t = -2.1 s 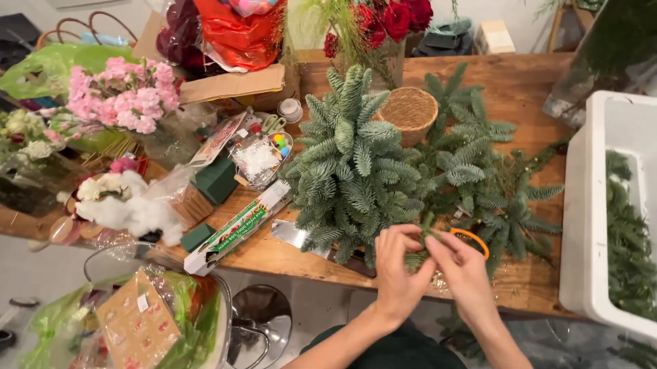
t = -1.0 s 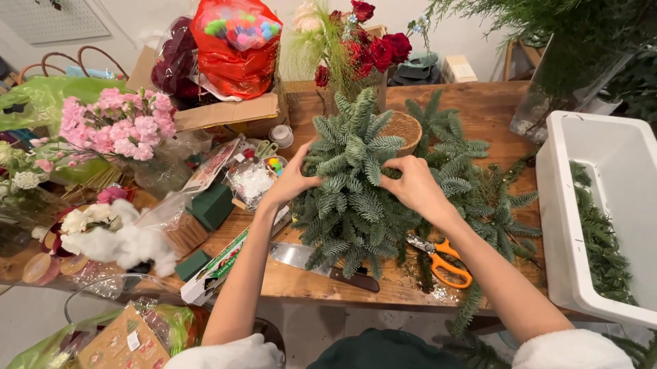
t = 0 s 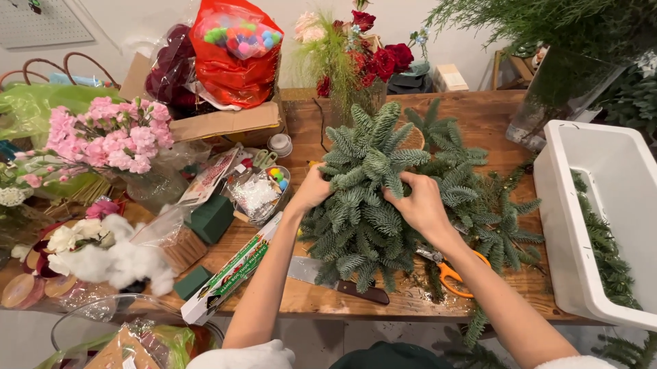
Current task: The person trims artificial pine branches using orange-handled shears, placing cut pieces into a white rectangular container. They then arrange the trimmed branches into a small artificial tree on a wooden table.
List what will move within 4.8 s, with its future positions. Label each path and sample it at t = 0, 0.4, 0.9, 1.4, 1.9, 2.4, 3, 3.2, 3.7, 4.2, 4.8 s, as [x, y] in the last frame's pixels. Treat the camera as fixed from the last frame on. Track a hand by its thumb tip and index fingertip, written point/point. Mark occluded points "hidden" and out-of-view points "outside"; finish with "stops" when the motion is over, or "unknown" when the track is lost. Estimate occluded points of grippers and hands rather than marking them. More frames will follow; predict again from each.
left hand: [351, 185]/[351, 173] [351, 182]/[347, 181] [351, 185]/[339, 189] [351, 182]/[336, 188] [353, 183]/[339, 190] [342, 189]/[340, 188] [353, 185]/[347, 186] [354, 178]/[350, 180] [356, 179]/[352, 181] [350, 187]/[350, 185] [351, 182]/[350, 179]
right hand: [382, 190]/[402, 200] [379, 185]/[403, 201] [381, 188]/[389, 198] [379, 193]/[405, 186] [386, 193]/[391, 187] [386, 191]/[407, 181] [378, 189]/[400, 177] [383, 196]/[404, 182] [389, 193]/[403, 184] [381, 192]/[401, 183] [383, 194]/[392, 178]

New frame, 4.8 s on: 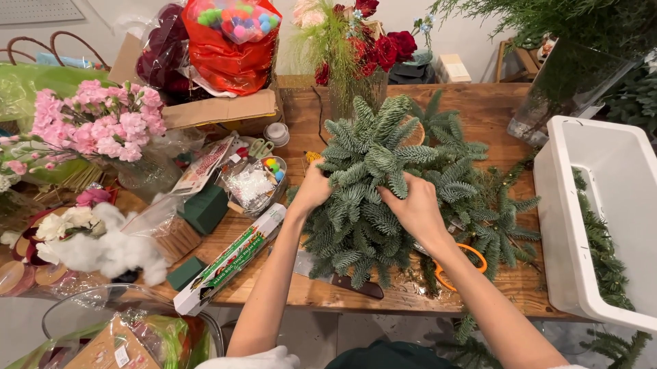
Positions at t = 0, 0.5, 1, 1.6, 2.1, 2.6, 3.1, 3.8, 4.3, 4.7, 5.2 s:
orange-handled shears: [449, 265] [449, 265] [449, 265] [449, 265] [449, 265] [449, 265] [449, 265] [449, 265] [446, 262] [501, 247] outside
left hand: [350, 179]/[348, 175] [349, 183]/[348, 179] [351, 177]/[350, 174] [347, 177]/[346, 175] [350, 174]/[349, 172] [347, 187]/[347, 178] [327, 182]/[315, 162] [342, 242]/[344, 236] [452, 309]/[456, 308] [469, 287]/[467, 285] [512, 293]/[493, 277]
right hand: [383, 193]/[392, 176] [385, 189]/[404, 176] [387, 191]/[392, 180] [381, 193]/[396, 183] [379, 190]/[387, 205] [384, 196]/[384, 204] [413, 186]/[403, 181] [464, 244]/[459, 250] [458, 276]/[450, 246] [495, 258]/[486, 231] outside

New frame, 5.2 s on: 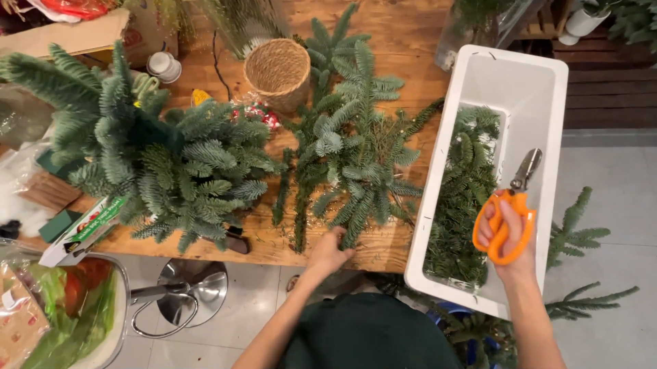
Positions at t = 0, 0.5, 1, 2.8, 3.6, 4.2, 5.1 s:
orange-handled shears: [509, 210] [595, 230] [578, 231] [538, 187] [558, 269] [496, 264] [496, 251]
short blue-green pine sprig: hidden hidden hidden [491, 126] [467, 167] [476, 168] [465, 168]
long pine branch: [368, 193] [365, 173] [364, 184] [362, 174] stops
left hand: [356, 254]/[348, 235] [339, 222]/[337, 210] [345, 234]/[340, 215] [489, 107]/[497, 106] [462, 174]/[455, 148] [471, 177]/[462, 154] [458, 178]/[451, 162]
right hand: [504, 200]/[497, 193] [599, 220]/[573, 213] [586, 217]/[554, 211] [518, 195]/[536, 178] [567, 247]/[533, 242] [463, 259]/[486, 238] [475, 243]/[472, 240]

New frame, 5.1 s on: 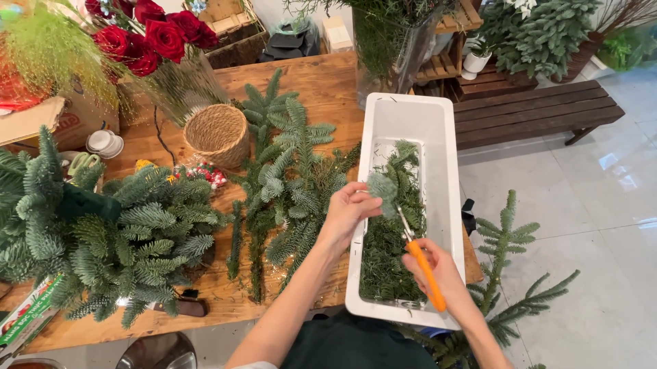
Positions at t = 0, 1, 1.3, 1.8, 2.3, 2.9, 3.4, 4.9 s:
orange-handled shears: [419, 258] [422, 259] [425, 257] [425, 252] [330, 249] [260, 266] stops
short blue-green pine sprig: [383, 192] [388, 187] [390, 186] [383, 186] [308, 165] [209, 267] [121, 244] [69, 210]
left hand: [379, 201]/[371, 188] [388, 197]/[382, 184] [388, 197]/[379, 185] [383, 197]/[377, 187] [301, 180]/[303, 161] [183, 267]/[187, 256] outside outside
right hand: [403, 255]/[404, 254] [428, 247]/[405, 269] [419, 242]/[412, 266] [410, 242]/[407, 253] [317, 262]/[316, 241] [218, 259]/[211, 235] [92, 257]/[110, 232] [67, 222]/[85, 218]

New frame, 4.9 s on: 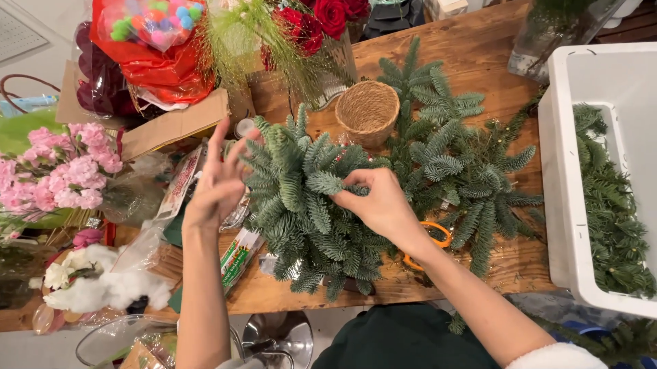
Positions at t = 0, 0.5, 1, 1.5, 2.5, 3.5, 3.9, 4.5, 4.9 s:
left hand: [244, 175]/[233, 121] [252, 176]/[251, 144] [270, 203]/[277, 143] [270, 186]/[287, 121] [274, 172]/[253, 167] [281, 181]/[297, 161] [277, 179]/[292, 159] [287, 174]/[298, 175] [289, 179]/[307, 166]
right hand: [333, 196]/[337, 192] [336, 195]/[340, 197] [322, 196]/[323, 200] [321, 196]/[319, 190] [327, 201]/[345, 174] [337, 206]/[335, 188] [331, 199]/[348, 227] [333, 197]/[337, 187] [334, 199]/[330, 178]

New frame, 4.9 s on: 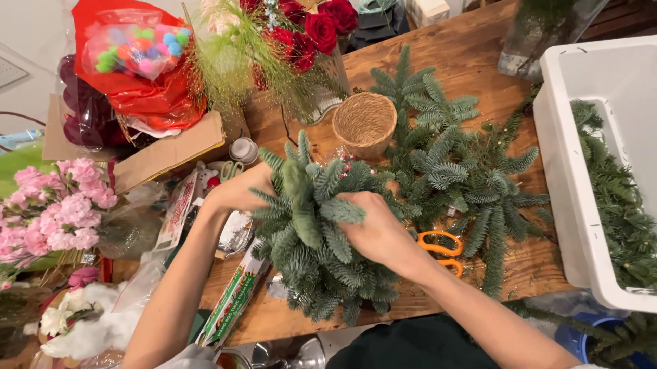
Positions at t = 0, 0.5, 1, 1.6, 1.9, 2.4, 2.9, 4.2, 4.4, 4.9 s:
orange-handled shears: [435, 250] [435, 250] [424, 254] [591, 201] [629, 176] [615, 190] [607, 206] [648, 208] outside outside
forked blue-green pine branch: [445, 166] [445, 166] [445, 166] [452, 162] [439, 164] [519, 152] [571, 151] hidden hidden hidden
pine branch tip: hidden hidden hidden hidden hidden hidden hidden [548, 133] [611, 135] [631, 154]
left hand: [295, 205]/[312, 189] [271, 206]/[287, 172] [244, 285]/[255, 284] [437, 187]/[430, 165] [428, 188]/[417, 172] [494, 180]/[484, 157] [541, 185]/[527, 165] [566, 116]/[510, 120] [619, 119]/[578, 120] [644, 143]/[617, 137]
right hand: [347, 225]/[340, 202] [418, 220]/[410, 219] [439, 260]/[424, 236] [595, 226]/[556, 188] [619, 199]/[591, 176] [591, 194]/[576, 186] [580, 226]/[555, 183] [611, 219]/[622, 189] [636, 224]/[648, 190] outside

